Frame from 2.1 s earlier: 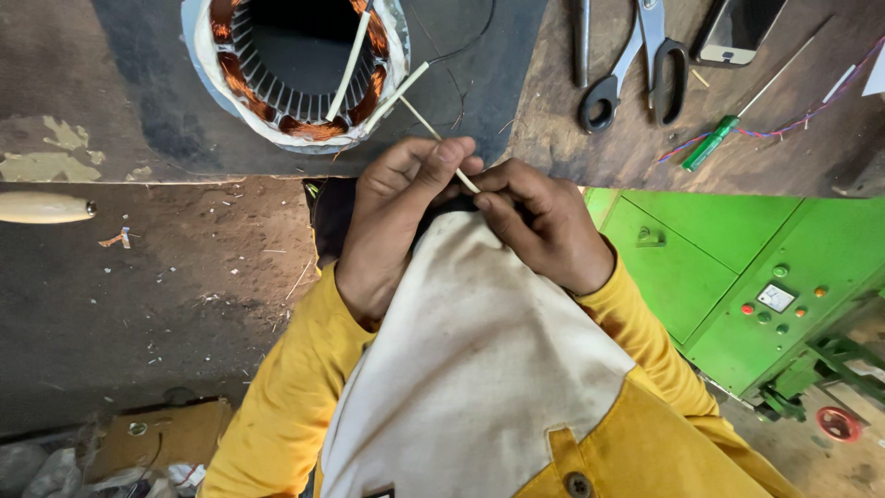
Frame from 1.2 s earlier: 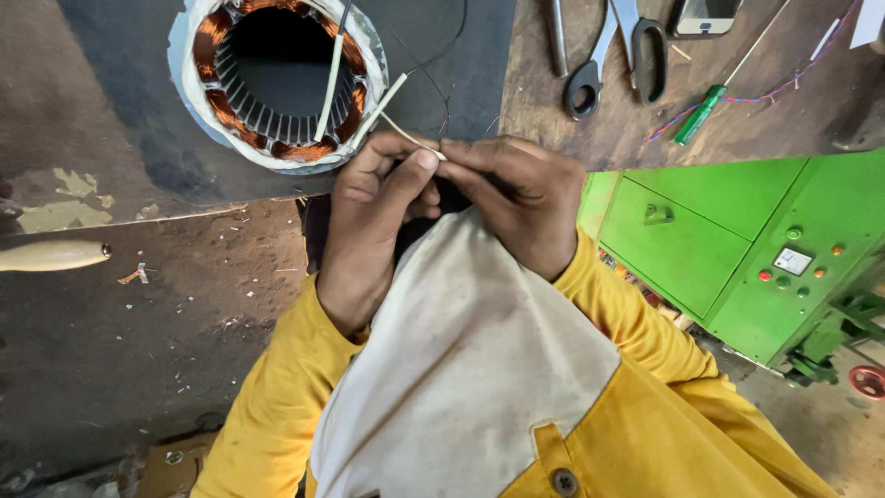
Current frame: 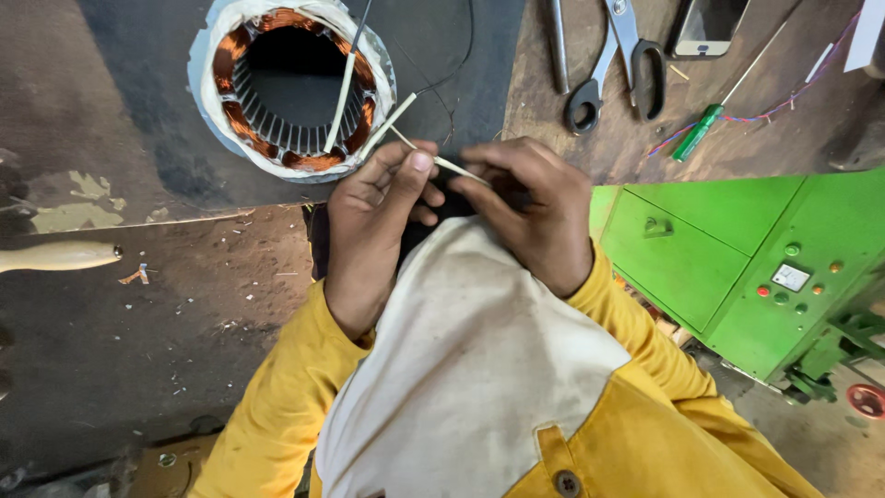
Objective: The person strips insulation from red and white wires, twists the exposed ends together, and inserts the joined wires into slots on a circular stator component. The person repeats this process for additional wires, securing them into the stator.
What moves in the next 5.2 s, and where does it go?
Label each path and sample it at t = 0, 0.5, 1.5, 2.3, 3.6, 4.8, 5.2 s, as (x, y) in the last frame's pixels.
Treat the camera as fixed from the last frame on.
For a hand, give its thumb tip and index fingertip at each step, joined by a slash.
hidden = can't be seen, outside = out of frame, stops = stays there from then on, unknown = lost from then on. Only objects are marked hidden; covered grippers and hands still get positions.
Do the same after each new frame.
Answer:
circular stator with copper windings: (293, 87) (293, 87) (293, 87) (313, 114) (338, 129) (350, 110) (361, 108)
red wire with white sleeve: (451, 166) (441, 156) (400, 197) (382, 180) (497, 229) (484, 203) (490, 201)
black wire with white sleeve: (401, 108) (401, 108) (401, 108) (381, 96) hidden (381, 98) (394, 94)
left hand: (421, 159)/(437, 150) (416, 163)/(431, 138) (370, 228)/(343, 210) (354, 223)/(343, 227) (362, 256)/(361, 225) (352, 225)/(313, 226) (369, 240)/(320, 234)
right hand: (459, 182)/(466, 149) (459, 167)/(464, 152) (426, 195)/(416, 187) (399, 168)/(404, 136) (434, 165)/(404, 183) (406, 173)/(379, 144) (411, 171)/(385, 143)

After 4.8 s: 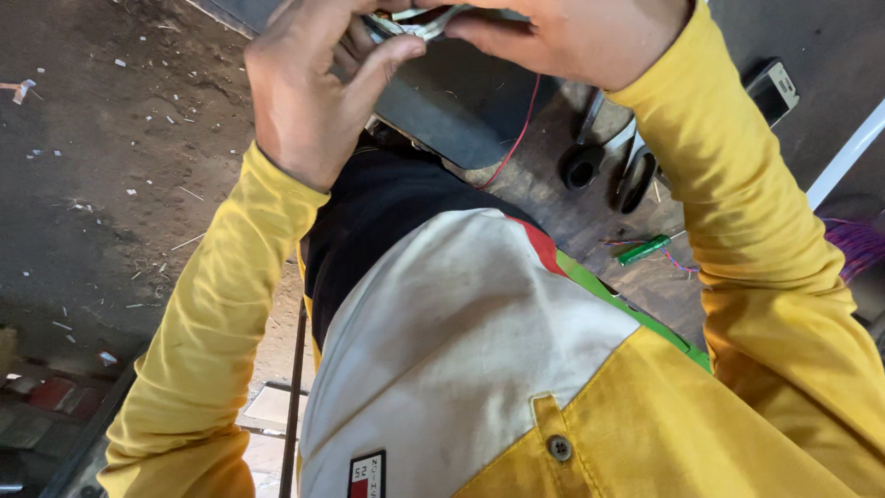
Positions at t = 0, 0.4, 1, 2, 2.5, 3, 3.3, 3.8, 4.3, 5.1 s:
circular stator with copper windings: (404, 14) (419, 13) (429, 0) outside outside outside outside outside outside (434, 4)
red wire with white sleeve: (534, 104) (544, 100) (550, 101) (536, 92) (538, 99) (545, 99) (550, 99) (554, 100) (566, 101) (540, 109)
black wire with white sleeve: (436, 25) (454, 23) (457, 21) (448, 13) (450, 6) (454, 4) (452, 16) hidden hidden (456, 30)
left hand: (409, 45)/(381, 8) (418, 68)/(392, 11) (426, 53)/(411, 10) (410, 29)/(403, 18) (416, 29)/(402, 12) outside outside (456, 45)/(446, 24) (456, 57)/(449, 35) (446, 52)/(441, 11)
right hand: (472, 45)/(463, 4) (481, 44)/(470, 5) (483, 44)/(474, 10) (487, 23)/(476, 10) (483, 43)/(485, 3) (484, 27)/(483, 3) (485, 33)/(485, 14) (486, 34)/(485, 16) (485, 34)/(476, 20) (487, 53)/(490, 18)

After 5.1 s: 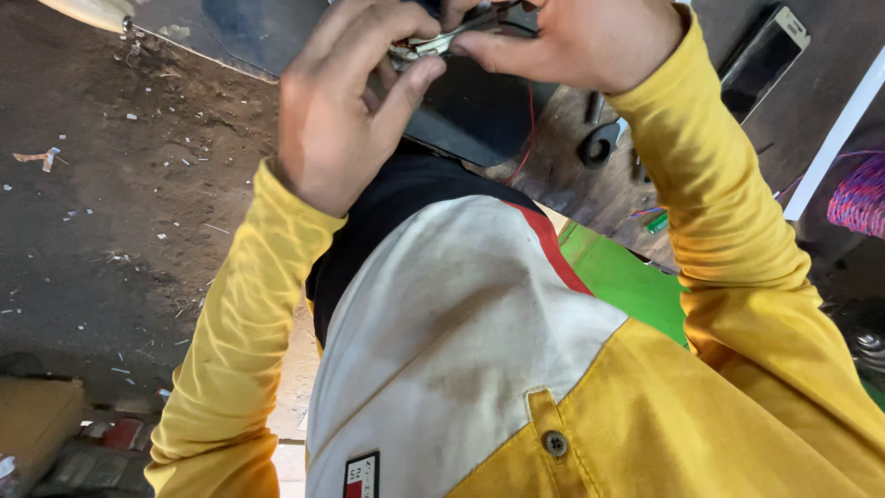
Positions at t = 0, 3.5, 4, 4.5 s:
circular stator with copper windings: (415, 19) outside outside outside
red wire with white sleeve: (531, 111) outside outside outside
black wire with white sleeve: (440, 41) hidden outside (479, 12)
left hand: (431, 66)/(420, 28) (425, 26)/(415, 2) (439, 32)/(432, 9) (389, 82)/(330, 2)

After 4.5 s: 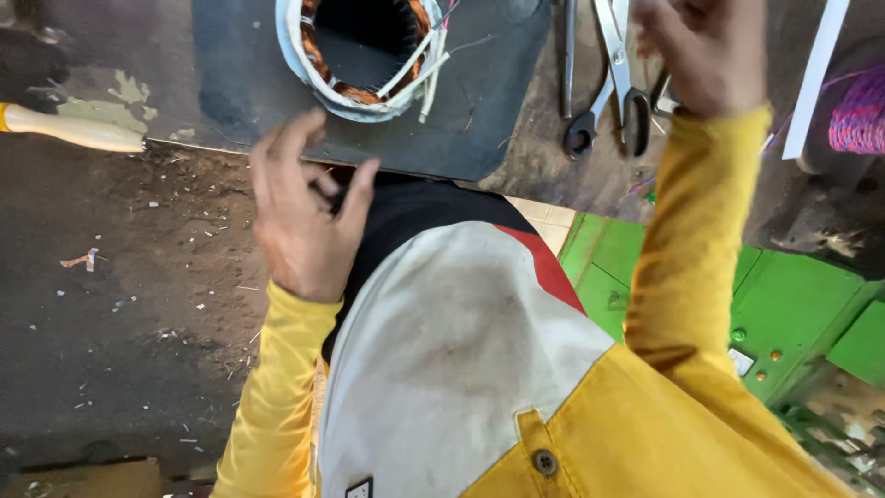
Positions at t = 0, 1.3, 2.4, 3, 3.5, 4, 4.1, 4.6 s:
red wire with white sleeve: (445, 21) (595, 51) (489, 77) (512, 54) (501, 34) hidden hidden hidden
red lead wire: hidden hidden hidden hidden hidden (430, 180) (431, 177) (383, 138)
thin copper wire lead: hidden hidden (387, 101) (393, 194) (393, 194) (393, 194) (393, 194) (422, 91)
left hand: (374, 152)/(313, 104) (351, 332)/(323, 281) (422, 281)/(434, 256) (546, 247)/(576, 227) (522, 214)/(524, 201) (481, 282)/(477, 262) (469, 284)/(463, 265) (374, 189)/(373, 184)
right hand: (651, 2)/outside (554, 174)/(557, 159) (429, 166)/(421, 152) (551, 109)/(571, 79) (524, 106)/(526, 85) (574, 20)/outside (568, 68)/(575, 72) (456, 127)/(444, 131)

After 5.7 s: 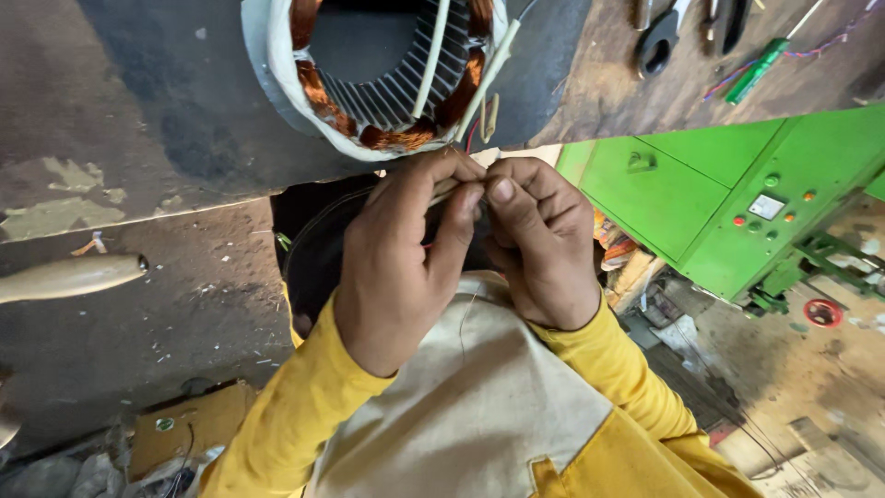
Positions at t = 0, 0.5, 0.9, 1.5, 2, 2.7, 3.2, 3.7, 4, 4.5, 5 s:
red lead wire: (472, 136) (451, 158) (447, 169) (433, 158) (432, 153) (438, 163) (431, 153) (438, 156) (436, 151) (433, 156) (426, 169)
thin copper wire lead: (483, 185) (461, 208) (451, 247) (430, 272) (443, 236) (434, 244) (437, 222) (447, 234) (451, 240) (437, 266) (430, 264)
left hand: (470, 191)/(462, 173) (454, 212)/(442, 196) (448, 221)/(436, 204) (443, 212)/(425, 198) (442, 215)/(430, 194) stops
right hand: (506, 189)/(490, 192) (499, 214)/(508, 206) (487, 227)/(488, 215) (448, 212)/(444, 197) (502, 240)/(502, 227) (457, 215)/(458, 206) (469, 203)/(470, 198) (477, 226)/(477, 214) (498, 246)/(498, 236) (475, 228)/(476, 220) (471, 218)/(465, 206)

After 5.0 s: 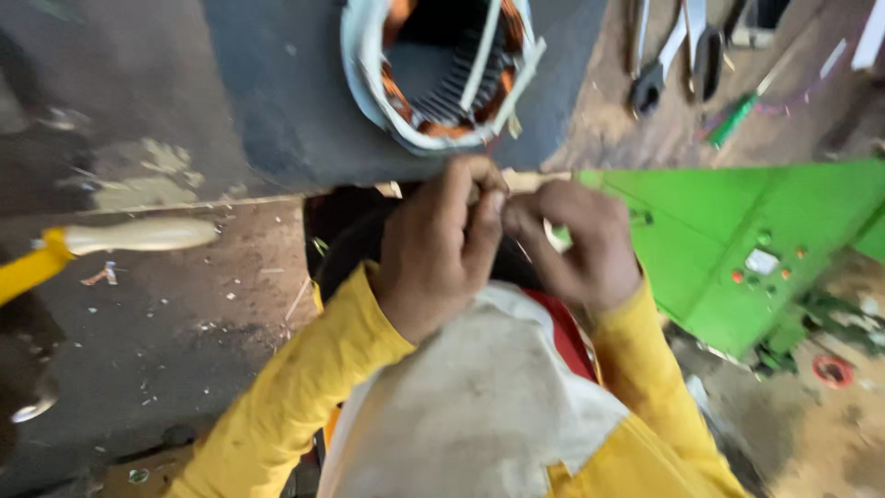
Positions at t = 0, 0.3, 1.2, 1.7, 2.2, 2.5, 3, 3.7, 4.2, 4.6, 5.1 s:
black-handled scissors: (679, 50) (679, 50) (679, 50) (679, 50) (679, 50) (679, 50) (679, 50) (681, 94) (648, 137) (592, 199) (565, 191)
red lead wire: (494, 145) (499, 149) (516, 142) (519, 150) (524, 155) (532, 152) (530, 156) (555, 134) (535, 136) (531, 125) (533, 126)
thin copper wire lead: (506, 202) (510, 223) (525, 207) (533, 183) (526, 185) (527, 202) (529, 185) (553, 173) (546, 173) (550, 160) (548, 172)
left hand: (502, 187)/(495, 171) (503, 190)/(493, 169) (508, 195)/(501, 186) (514, 186)/(512, 170) (518, 189)/(514, 181) (521, 183)/(514, 178) (520, 189)/(519, 176) (549, 187)/(541, 164) (538, 181)/(535, 167) (547, 172)/(539, 164) (543, 198)/(541, 168)
right hand: (521, 192)/(519, 180) (519, 190)/(520, 185) (538, 202)/(531, 195) (518, 207)/(522, 205) (528, 208)/(549, 197) (510, 207)/(515, 190) (516, 202)/(530, 188) (668, 120)/(727, 80) (640, 182)/(625, 159) (596, 346)/(531, 279) (512, 330)/(510, 264)

